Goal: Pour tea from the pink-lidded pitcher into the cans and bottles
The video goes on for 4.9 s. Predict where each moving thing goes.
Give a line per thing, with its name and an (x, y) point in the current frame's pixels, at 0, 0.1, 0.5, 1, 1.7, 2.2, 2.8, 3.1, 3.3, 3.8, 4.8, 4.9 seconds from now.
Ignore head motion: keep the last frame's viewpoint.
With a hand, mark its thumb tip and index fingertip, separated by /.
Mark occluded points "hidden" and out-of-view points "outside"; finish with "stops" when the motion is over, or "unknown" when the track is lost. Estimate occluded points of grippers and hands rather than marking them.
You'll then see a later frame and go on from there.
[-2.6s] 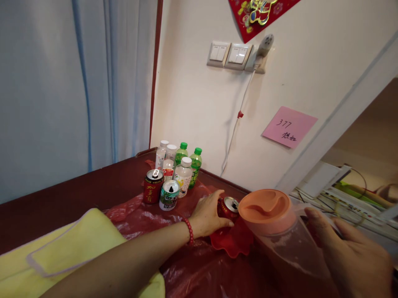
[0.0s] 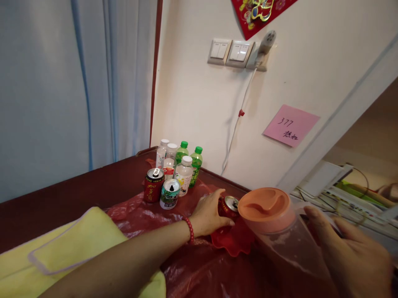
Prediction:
pink-lidded clear pitcher: hidden hidden hidden (291, 237) (327, 230) (316, 224) (310, 224) (315, 226) (316, 226) (350, 230) stops

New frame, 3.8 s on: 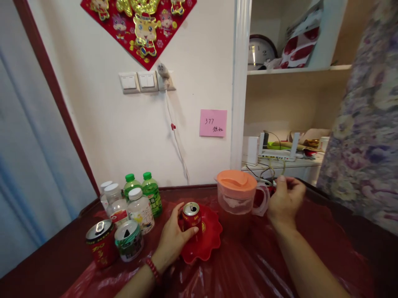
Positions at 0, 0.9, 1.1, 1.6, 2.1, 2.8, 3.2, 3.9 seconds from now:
red drink can: (192, 219) (191, 218) (191, 217) (194, 217) (196, 217) (199, 205) (219, 189) (316, 204)
left hand: (195, 227)/(184, 203) (196, 224)/(184, 202) (195, 222)/(182, 201) (193, 225)/(181, 199) (195, 223)/(181, 196) (188, 210)/(175, 187) (177, 204)/(171, 187) (185, 207)/(176, 191)
right hand: (282, 174)/(287, 177) (198, 220)/(200, 206) (196, 225)/(198, 203) (194, 228)/(199, 195) (192, 231)/(199, 192) (193, 211)/(203, 176) (213, 189)/(225, 156) (307, 197)/(324, 180)

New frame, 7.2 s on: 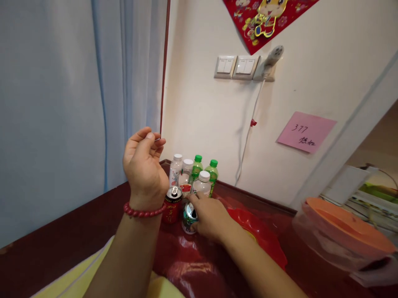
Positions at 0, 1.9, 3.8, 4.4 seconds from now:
pink-lidded clear pitcher: (336, 248) (334, 238) hidden (338, 258)
green and white drink can: (190, 218) (255, 228) (253, 233) (250, 230)
left hand: (154, 134)/(149, 132) (250, 231)/(243, 202) (253, 246)/(242, 202) (251, 243)/(240, 201)
right hand: (194, 226)/(185, 198) outside/(365, 249) unknown

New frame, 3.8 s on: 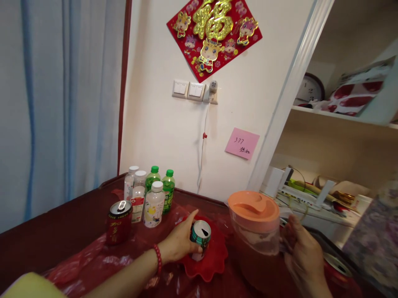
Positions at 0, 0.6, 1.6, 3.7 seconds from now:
pink-lidded clear pitcher: hidden (246, 243) (238, 245) (240, 253)
left hand: (198, 252)/(196, 210) (198, 249)/(194, 209) (193, 210)/(189, 196) (195, 210)/(191, 197)

